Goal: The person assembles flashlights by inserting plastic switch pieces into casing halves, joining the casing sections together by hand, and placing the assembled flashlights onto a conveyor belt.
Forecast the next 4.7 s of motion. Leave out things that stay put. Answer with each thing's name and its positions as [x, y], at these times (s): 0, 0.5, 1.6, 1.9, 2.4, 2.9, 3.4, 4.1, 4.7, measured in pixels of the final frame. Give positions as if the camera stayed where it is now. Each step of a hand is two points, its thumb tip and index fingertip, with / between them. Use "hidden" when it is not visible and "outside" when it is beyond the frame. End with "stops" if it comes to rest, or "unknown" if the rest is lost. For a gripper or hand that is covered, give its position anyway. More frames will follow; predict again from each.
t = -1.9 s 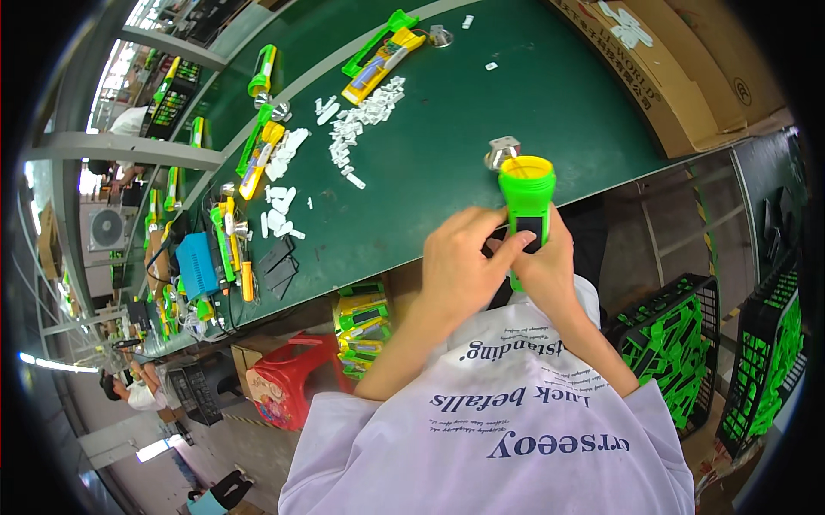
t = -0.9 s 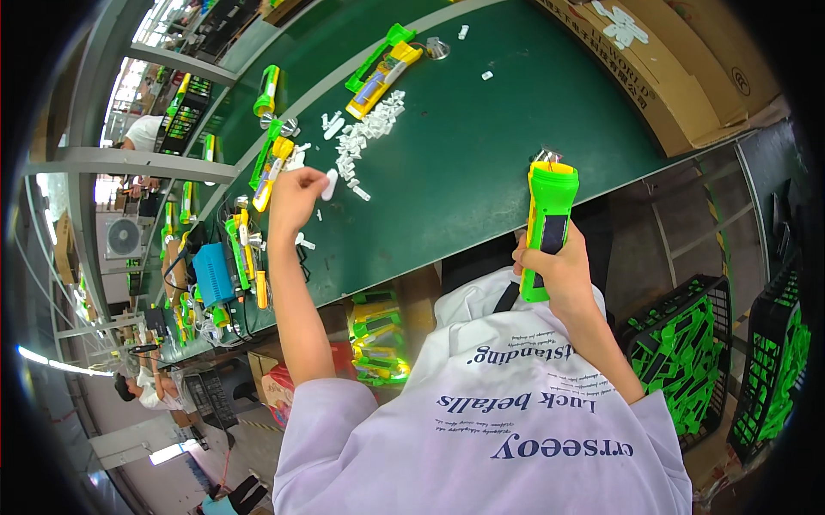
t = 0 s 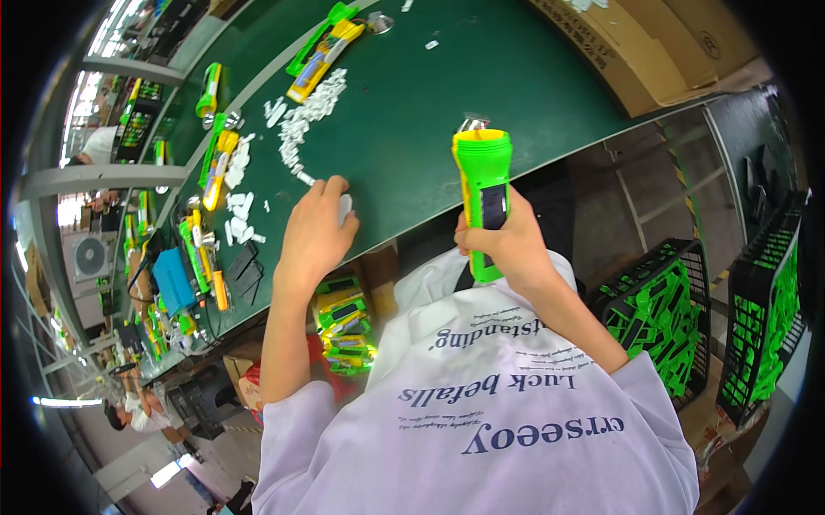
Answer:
green and yellow flashlight: [485, 203] [477, 209] [474, 203] [467, 191] [470, 200] [514, 211] [519, 207] [517, 209] [516, 222]
white oval plastic cover: [344, 209] [443, 211] [453, 197] [460, 205] [472, 217] [530, 197] [537, 194] [537, 203] [538, 213]
left hand: [350, 213]/[343, 192] [443, 215]/[432, 189] [478, 199]/[458, 192] [486, 188]/[459, 174] [490, 179]/[444, 146] [344, 114]/[330, 113] [332, 101]/[321, 105] [493, 187]/[485, 193] [506, 196]/[521, 194]
right hand: [461, 238]/[468, 205] [458, 248]/[458, 209] [453, 243]/[453, 208] [458, 233]/[474, 205] [460, 252]/[467, 218] [522, 229]/[492, 228] [525, 227]/[495, 226] [524, 248]/[492, 234] [514, 251]/[489, 248]

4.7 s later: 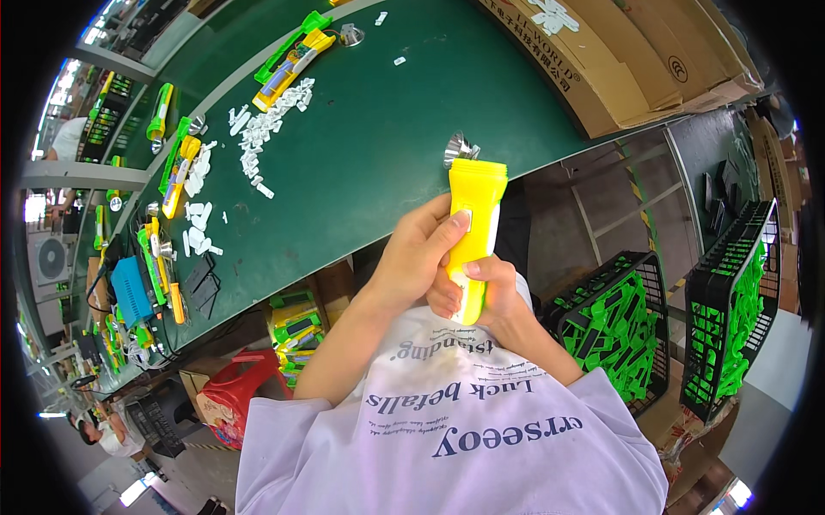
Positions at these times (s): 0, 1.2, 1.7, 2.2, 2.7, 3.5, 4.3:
green and yellow flashlight: [472, 238] [456, 245] [455, 247] [450, 246] [452, 247] [393, 181] [207, 55]
white oval plastic cover: [494, 229] [469, 239] [470, 246] [465, 245] [467, 245] hidden hidden
left hand: [463, 212]/[478, 211] [433, 213]/[465, 222] [426, 222]/[464, 219] [424, 218]/[461, 217] [426, 223]/[462, 217] [367, 230]/[348, 181] [209, 57]/[188, 76]
right hand: [470, 267]/[445, 263] [435, 278]/[428, 263] [438, 284]/[427, 272] [431, 281]/[422, 257] [435, 283]/[431, 276] [443, 177]/[417, 136] [419, 197]/[423, 160]

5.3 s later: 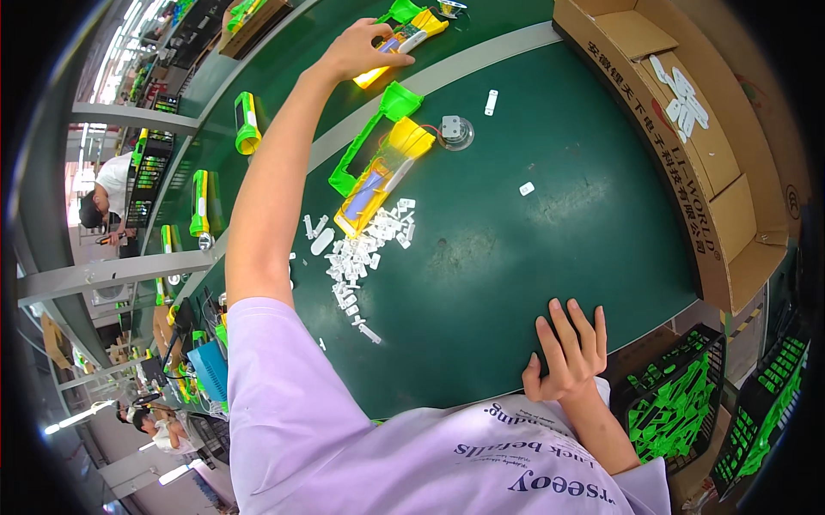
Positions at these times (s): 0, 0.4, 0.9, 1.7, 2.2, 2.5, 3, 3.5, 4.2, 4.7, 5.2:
green and yellow flashlight: [400, 45] [367, 176] [547, 410] [561, 410] [564, 415] [566, 415] [557, 414] [543, 411] [579, 407] [572, 411] [567, 416]
white oval plastic cover: hidden hidden hidden hidden hidden hidden hidden hidden hidden [384, 350] [414, 361]
left hand: [406, 61]/[387, 39] [436, 89]/[396, 63] [530, 396]/[519, 354] [530, 405]/[531, 370] [535, 428]/[531, 391] [540, 424]/[534, 388] [536, 416]/[525, 394] [543, 410]/[529, 397] [281, 333]/[275, 324] [372, 348]/[369, 341] [422, 365]/[418, 352]
right hand: [541, 357]/[543, 321] [537, 350]/[537, 318] [548, 384]/[531, 350] [586, 374]/[553, 365] [566, 387]/[556, 362] [566, 393]/[557, 363] [554, 401]/[541, 379] [526, 418]/[538, 378] [556, 411]/[563, 370] [550, 415]/[556, 372] [544, 421]/[549, 385]

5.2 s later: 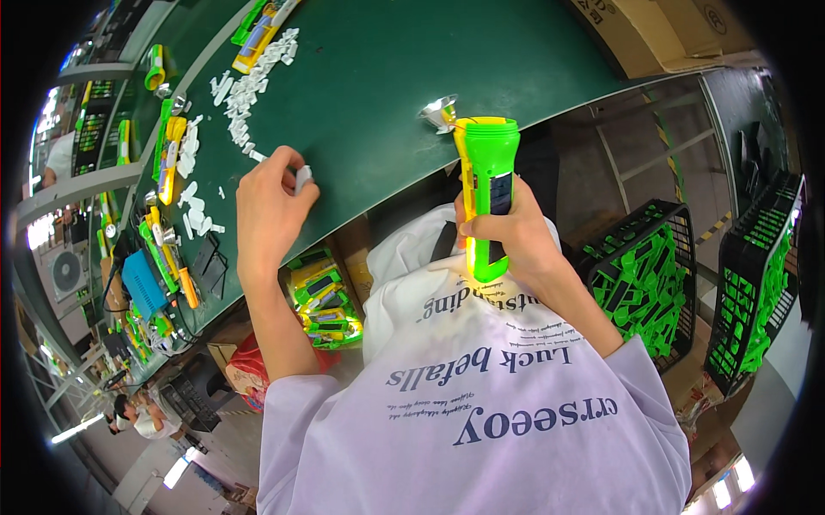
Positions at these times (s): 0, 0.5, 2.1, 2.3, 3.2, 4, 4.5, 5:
green and yellow flashlight: [487, 196] [485, 201] [471, 233] [472, 230] [475, 232] [474, 224] [473, 224] [462, 224]
white oval plastic cover: [303, 179] [459, 189] [456, 234] [458, 231] [463, 243] [458, 227] [460, 226] [455, 230]
left hand: [313, 183]/[306, 167] [463, 204]/[451, 171] [447, 133]/[451, 108] [430, 126]/[426, 113] [426, 140]/[420, 130] [397, 138]/[387, 129] [457, 219]/[451, 197] [449, 208]/[462, 171]
right hand: [467, 231]/[464, 185] [460, 239]/[456, 186] [462, 271]/[453, 241] [464, 270]/[453, 237] [473, 283]/[448, 228] [465, 264]/[454, 233] [453, 266]/[445, 228] [438, 275]/[450, 257]

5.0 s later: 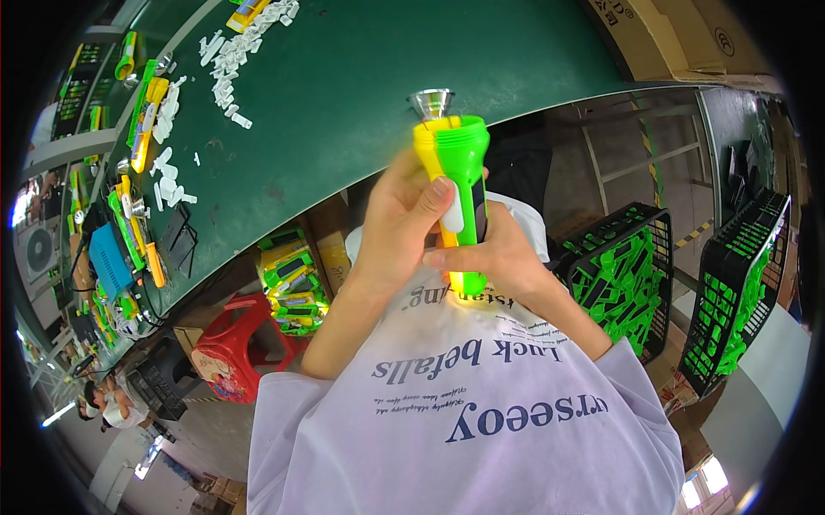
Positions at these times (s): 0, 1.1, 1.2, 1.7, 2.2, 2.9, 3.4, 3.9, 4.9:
green and yellow flashlight: [459, 203] [447, 199] [453, 198] [491, 196] [493, 196] [495, 196] [483, 200] [474, 200] [469, 203]
white oval plastic cover: [451, 210] [453, 218] [460, 211] [516, 189] [516, 189] [521, 201] [507, 199] [493, 203] [489, 203]
small white switch piece: hidden hidden hidden hidden [232, 113] [484, 199] [473, 191] [456, 193] hidden
left hand: [452, 183]/[461, 149] [466, 156]/[447, 119] [474, 154]/[455, 122] [225, 128]/[229, 118] [229, 114]/[225, 113] [476, 201]/[465, 191] [479, 187]/[457, 113] [467, 184]/[466, 126] [455, 181]/[460, 144]
right hand: [429, 257]/[441, 239] [429, 244]/[445, 200] [430, 239]/[442, 201] [480, 238]/[467, 213] [477, 239]/[460, 210] [470, 258]/[442, 206] [453, 248]/[440, 214] [444, 249]/[435, 219] [446, 255]/[430, 222]

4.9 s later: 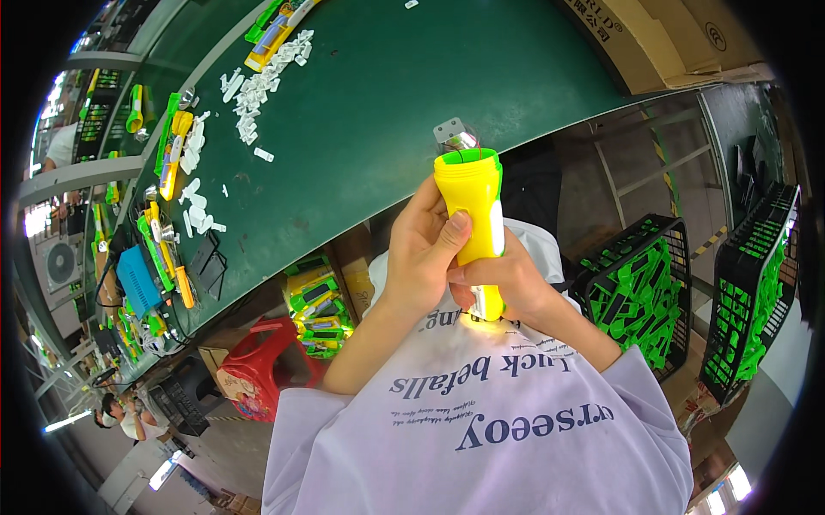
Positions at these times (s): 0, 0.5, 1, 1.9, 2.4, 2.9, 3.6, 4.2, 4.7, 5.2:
green and yellow flashlight: [476, 229] [469, 230] [408, 185] [181, 56] hidden hidden [166, 58] stops
green and yellow flashlight: hidden hidden hidden hidden hidden hidden [383, 63] [454, 198] [451, 184] [458, 173]
left hand: [462, 210]/[468, 175] [447, 213]/[455, 177] [403, 247]/[352, 198] [194, 47]/[174, 75] outside outside [390, 109]/[432, 77] [452, 255]/[471, 232] [466, 245]/[424, 189] [462, 235]/[430, 183]
right hand: [459, 277]/[444, 247] [448, 276]/[443, 259] [430, 157]/[391, 138] [449, 142]/[452, 105] [456, 158]/[458, 120] [463, 178]/[465, 143] [483, 123]/[461, 98] [478, 173]/[446, 186] [485, 165]/[450, 167] [470, 173]/[455, 155]

